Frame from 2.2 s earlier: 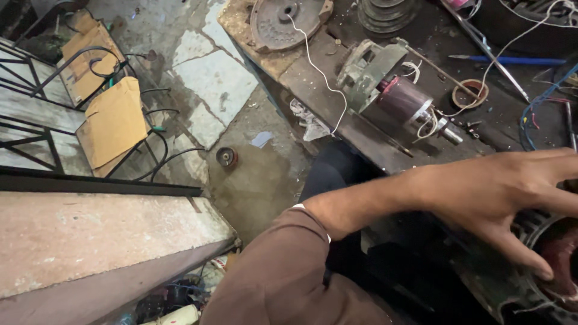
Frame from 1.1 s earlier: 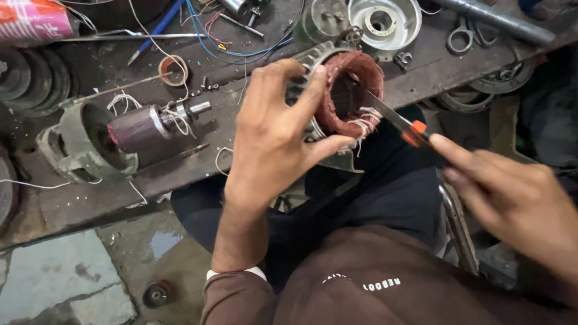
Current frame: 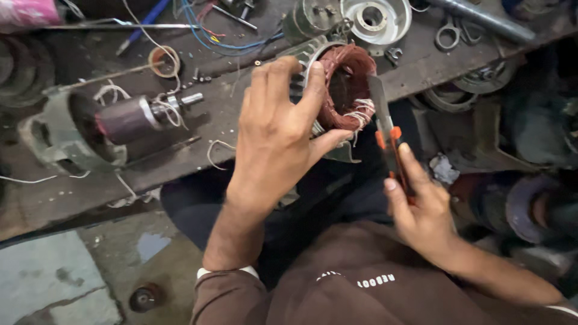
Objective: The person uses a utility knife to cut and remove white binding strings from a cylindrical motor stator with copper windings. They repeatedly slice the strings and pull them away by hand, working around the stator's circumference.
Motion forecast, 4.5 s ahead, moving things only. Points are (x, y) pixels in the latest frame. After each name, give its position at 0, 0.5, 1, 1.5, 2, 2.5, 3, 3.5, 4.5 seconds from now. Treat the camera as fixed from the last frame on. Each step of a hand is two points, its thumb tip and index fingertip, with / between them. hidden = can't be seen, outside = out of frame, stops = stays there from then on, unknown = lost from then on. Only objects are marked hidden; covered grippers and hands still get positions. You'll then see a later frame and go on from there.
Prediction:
motor stator with copper windings: (332, 92) (332, 94) (336, 92) (336, 93) (327, 91) (321, 90) (319, 90) (325, 91) (337, 93)
orange and black utility knife: (391, 147) (394, 151) (407, 149) (397, 153) (407, 156) (411, 145) (414, 146) (414, 148) (424, 141)
left hand: (344, 135)/(321, 63) (343, 138)/(320, 67) (343, 137)/(323, 67) (343, 138)/(320, 67) (346, 133)/(316, 71) (355, 126)/(314, 75) (355, 126)/(312, 77) (353, 132)/(318, 73) (348, 138)/(324, 73)
right hand: (390, 183)/(404, 145) (391, 183)/(407, 146) (402, 181)/(426, 144) (399, 180)/(410, 149) (421, 190)/(424, 149) (422, 185)/(428, 137) (428, 183)/(429, 132) (428, 185)/(432, 140) (444, 175)/(438, 128)

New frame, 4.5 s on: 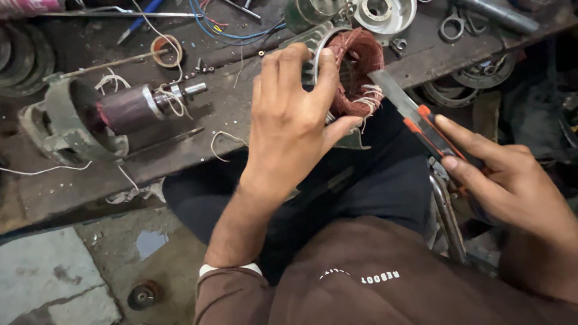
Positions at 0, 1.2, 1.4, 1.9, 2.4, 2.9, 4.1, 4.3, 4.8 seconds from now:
motor stator with copper windings: (339, 78) (336, 76) (337, 77) (332, 79) (290, 68) (300, 50) (319, 53) (321, 52) (324, 50)
orange and black utility knife: (426, 129) (406, 130) (406, 131) (398, 124) (455, 86) outside outside outside outside
left hand: (350, 125)/(325, 57) (359, 116)/(325, 55) (359, 117)/(327, 55) (356, 119)/(323, 52) (286, 99)/(249, 35) (328, 54)/(322, 45) (329, 52)/(325, 40) (332, 52)/(329, 43) (327, 33)/(323, 23)
right hand: (447, 164)/(440, 116) (416, 170)/(422, 123) (412, 169)/(420, 125) (401, 161)/(414, 117) (447, 126)/(475, 86) (437, 11)/outside (409, 26)/outside (408, 25)/outside (410, 23)/outside

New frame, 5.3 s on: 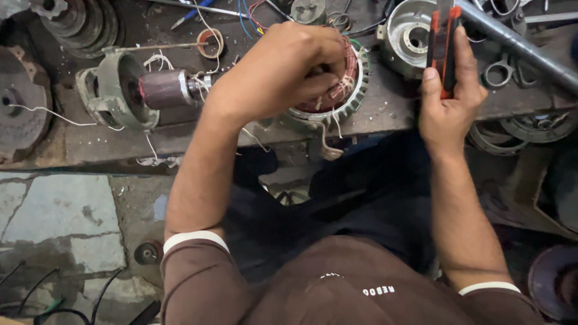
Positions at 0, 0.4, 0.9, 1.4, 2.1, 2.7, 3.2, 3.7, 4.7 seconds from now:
motor stator with copper windings: (329, 81) (322, 78) (315, 74) (310, 78) (336, 95) (356, 105) (365, 103) (366, 105) (370, 103)
orange and black utility knife: (444, 31) (443, 31) (437, 31) (456, 33) (407, 60) (451, 121) (446, 148) (446, 156) (437, 153)
left hand: (332, 83)/(335, 70) (334, 79)/(331, 67) (340, 83)/(327, 84) (299, 95)/(292, 20) (342, 84)/(289, 15) (375, 95)/(325, 16) (369, 99)/(367, 52) (374, 102)/(370, 56) (374, 102)/(371, 57)
right hand: (429, 69)/(460, 38) (428, 64)/(458, 28) (424, 66)/(455, 24) (435, 65)/(478, 29) (396, 92)/(413, 59) (432, 149)/(463, 116) (455, 179)/(461, 146) (456, 191)/(463, 152) (441, 189)/(454, 148)

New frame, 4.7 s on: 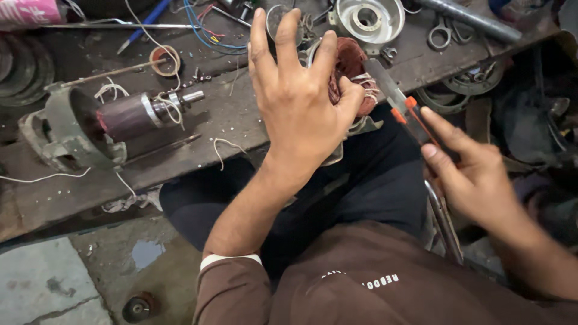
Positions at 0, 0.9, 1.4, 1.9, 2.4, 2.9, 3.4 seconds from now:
orange and black utility knife: (412, 119) (416, 122) (416, 115) (418, 123) (421, 122) (418, 120) (428, 120)
right hand: (425, 152)/(426, 110) (426, 157)/(427, 117) (437, 149)/(416, 113) (439, 160)/(416, 119) (436, 156)/(426, 119) (432, 152)/(431, 111) (452, 152)/(444, 111)

